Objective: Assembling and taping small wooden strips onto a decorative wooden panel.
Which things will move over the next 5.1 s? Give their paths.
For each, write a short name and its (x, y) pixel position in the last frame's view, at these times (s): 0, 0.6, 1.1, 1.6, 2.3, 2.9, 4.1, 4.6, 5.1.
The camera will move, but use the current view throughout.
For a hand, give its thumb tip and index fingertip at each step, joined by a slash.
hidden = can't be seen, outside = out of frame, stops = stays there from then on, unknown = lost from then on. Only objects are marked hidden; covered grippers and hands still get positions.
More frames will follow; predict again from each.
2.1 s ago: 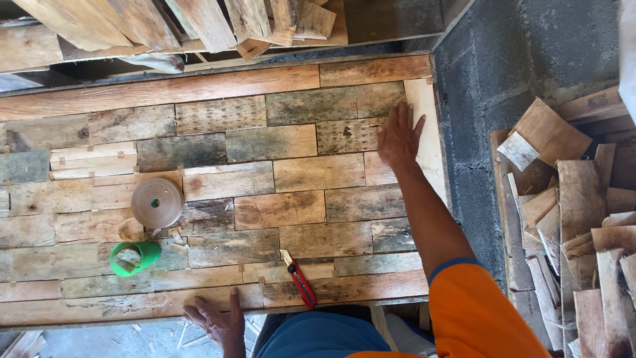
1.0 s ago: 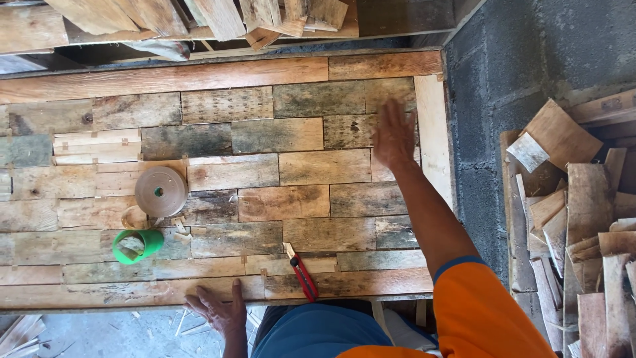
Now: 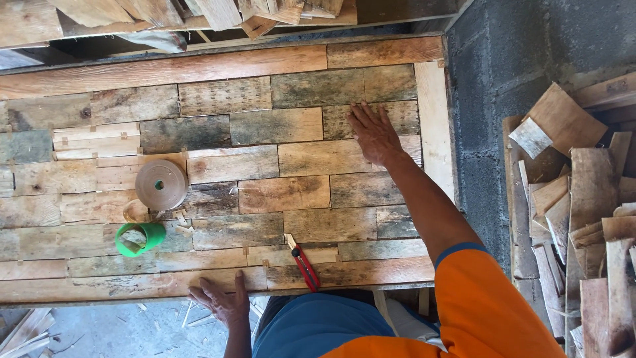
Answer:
left hand: (241, 274)/(198, 281) (244, 273)/(202, 277) (246, 275)/(204, 277) (245, 296)/(209, 284) (231, 321)/(248, 328) (231, 335)/(237, 319) (206, 338)/(215, 331) (185, 331)/(192, 322) (164, 308)/(170, 299)
right hand: (356, 135)/(347, 113) (359, 145)/(358, 118) (357, 149)/(355, 124) (352, 178)/(352, 149) (330, 329)/(329, 319) (327, 334)/(337, 328) (217, 254)/(216, 250) (223, 241)/(217, 236) (221, 243)/(220, 237)

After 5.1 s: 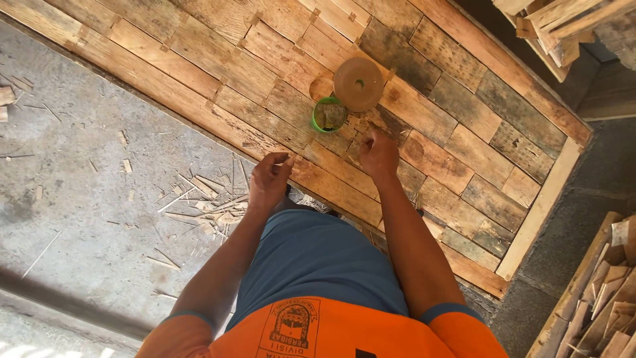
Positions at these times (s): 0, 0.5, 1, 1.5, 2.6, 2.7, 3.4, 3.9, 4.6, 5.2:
small strip of brown paper tape: (364, 134) (334, 134) (337, 114) (339, 114) (344, 125) (344, 126) (342, 122) (344, 122) (354, 129) (412, 155)
left hand: (291, 161)/(286, 156) (333, 133)/(331, 133) (331, 119)/(321, 108) (337, 111)/(325, 106) (336, 124)/(334, 122) (337, 123)/(334, 123) (335, 119)/(333, 119) (336, 118)/(333, 121) (352, 129)/(350, 129) (399, 167)/(401, 155)
right hand: (363, 145)/(365, 140) (339, 137)/(338, 134) (342, 115)/(352, 111) (341, 115)/(354, 116) (350, 127)/(362, 119) (352, 126)/(364, 117) (350, 119)/(353, 115) (352, 120)/(355, 118) (358, 131)/(360, 127) (431, 156)/(431, 158)

